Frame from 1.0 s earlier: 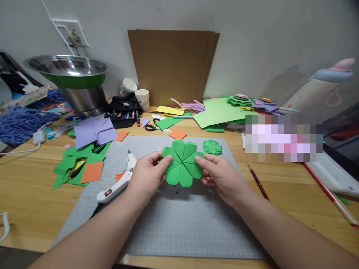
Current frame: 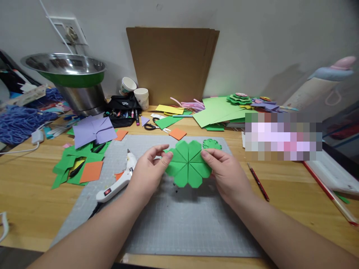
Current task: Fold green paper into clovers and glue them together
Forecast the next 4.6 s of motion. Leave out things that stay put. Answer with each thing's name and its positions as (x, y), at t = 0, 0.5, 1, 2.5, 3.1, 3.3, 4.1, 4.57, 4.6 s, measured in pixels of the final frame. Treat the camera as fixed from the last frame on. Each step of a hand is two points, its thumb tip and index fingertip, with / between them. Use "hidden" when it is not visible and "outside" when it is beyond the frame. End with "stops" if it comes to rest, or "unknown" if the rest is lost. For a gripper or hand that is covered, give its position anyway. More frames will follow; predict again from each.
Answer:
large green paper clover: (188, 163) (182, 153) (183, 156) (209, 133) (211, 133) (212, 133) (206, 132) (195, 139) (194, 139)
small green paper square: (166, 151) (166, 151) (166, 151) (166, 151) (167, 156) (177, 177) (172, 195) stops
left hand: (175, 153)/(172, 149) (176, 154)/(170, 157) (177, 155)/(170, 160) (167, 153)/(167, 160) (167, 155)/(166, 153) (176, 170)/(176, 162) (176, 183)/(175, 176) (176, 173)/(165, 181) (174, 172)/(161, 181)
right hand: (199, 152)/(197, 155) (192, 158)/(193, 162) (188, 162)/(194, 172) (220, 140)/(219, 140) (224, 139)/(223, 141) (225, 138)/(224, 141) (218, 142)/(219, 140) (205, 148)/(207, 145) (204, 148)/(206, 145)

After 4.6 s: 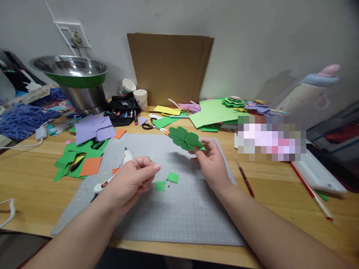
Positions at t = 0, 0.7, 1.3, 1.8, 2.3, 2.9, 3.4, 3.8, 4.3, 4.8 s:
large green paper clover: (186, 138) (180, 154) (170, 155) (173, 168) (173, 168) (144, 133) (161, 138) (169, 152) (137, 124) (136, 126)
small green paper clover: (204, 146) (204, 146) (204, 146) (204, 146) (204, 146) (204, 146) (206, 145) (203, 142) (205, 143) (186, 148)
left hand: (163, 166)/(151, 174) (161, 175)/(154, 181) (163, 158)/(162, 159) (172, 159)/(168, 159) (175, 168)/(173, 166) (146, 130)/(140, 125) (165, 137)/(162, 133) (171, 151)/(170, 147) (137, 125)/(130, 116) unknown
right hand: (194, 147)/(196, 144) (201, 161)/(196, 157) (199, 151)/(198, 141) (177, 164)/(173, 162) (174, 169)/(171, 166) (213, 142)/(211, 138) (203, 145)/(206, 128) (205, 139)/(207, 129) (207, 140)/(214, 131) (188, 145)/(191, 135)

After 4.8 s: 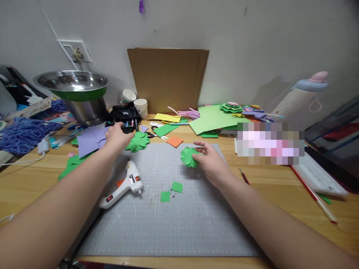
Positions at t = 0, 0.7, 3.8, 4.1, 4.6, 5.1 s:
small green paper clover: (190, 157) (193, 145) (195, 142) stops
stack of orange paper squares: (175, 141) (175, 141) (195, 169) (193, 169) (196, 160) (188, 169)
right hand: (192, 154)/(194, 144) (186, 142)/(182, 140) (194, 167)/(194, 172) (192, 166)/(190, 169) (196, 158)/(196, 161) (194, 168)/(192, 155)

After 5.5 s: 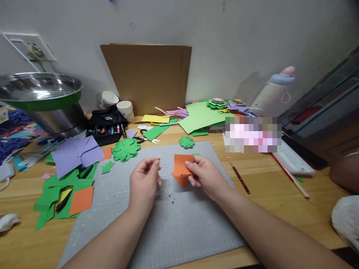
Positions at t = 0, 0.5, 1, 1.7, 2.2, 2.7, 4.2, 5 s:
orange paper piece: (183, 164) (180, 168) (184, 172) (186, 163) (180, 171) (175, 166) (166, 166) (166, 166)
left hand: (162, 161)/(162, 161) (178, 173)/(177, 179) (177, 173)/(175, 181) (162, 160)/(155, 161) (180, 175)/(179, 172) (172, 166)/(170, 169) (179, 179)/(181, 187) (183, 179)/(180, 193)
right hand: (182, 162)/(184, 166) (183, 168)/(180, 172) (182, 175)/(184, 175) (186, 162)/(189, 166) (180, 172)/(181, 172) (183, 168)/(182, 165) (179, 179)/(186, 191) (184, 182)/(184, 187)

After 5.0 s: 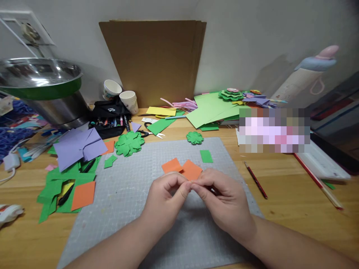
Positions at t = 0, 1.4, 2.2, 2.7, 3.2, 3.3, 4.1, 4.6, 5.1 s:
orange paper piece: (172, 166) (172, 167) (197, 164) (194, 165) (188, 171) (188, 172) (187, 174) stops
left hand: (192, 182)/(188, 197) (174, 171)/(171, 170) (181, 166)/(179, 174) (159, 151)/(161, 152) (187, 172)/(182, 173) (187, 171)/(183, 173) stops
right hand: (193, 185)/(193, 192) (196, 167)/(199, 166) (198, 162)/(191, 159) (196, 165)/(191, 159) (194, 171)/(191, 170) (193, 170)/(191, 173) (189, 171)/(188, 174) stops

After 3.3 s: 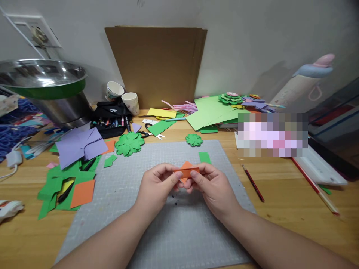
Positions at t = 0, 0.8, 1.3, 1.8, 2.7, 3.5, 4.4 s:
orange paper piece: (186, 173) (185, 175) (184, 175) (184, 175) (185, 176) (184, 188) (185, 184)
left hand: (185, 171)/(181, 173) (183, 171)/(181, 174) (183, 170)/(180, 176) (183, 169)/(180, 176) (183, 171)/(180, 174) (187, 181)/(181, 186) (191, 180)/(183, 186)
right hand: (191, 171)/(189, 174) (187, 171)/(186, 174) (187, 171)/(186, 175) (188, 171)/(186, 176) (188, 171)/(187, 176) (186, 178)/(191, 189) (187, 178)/(195, 189)

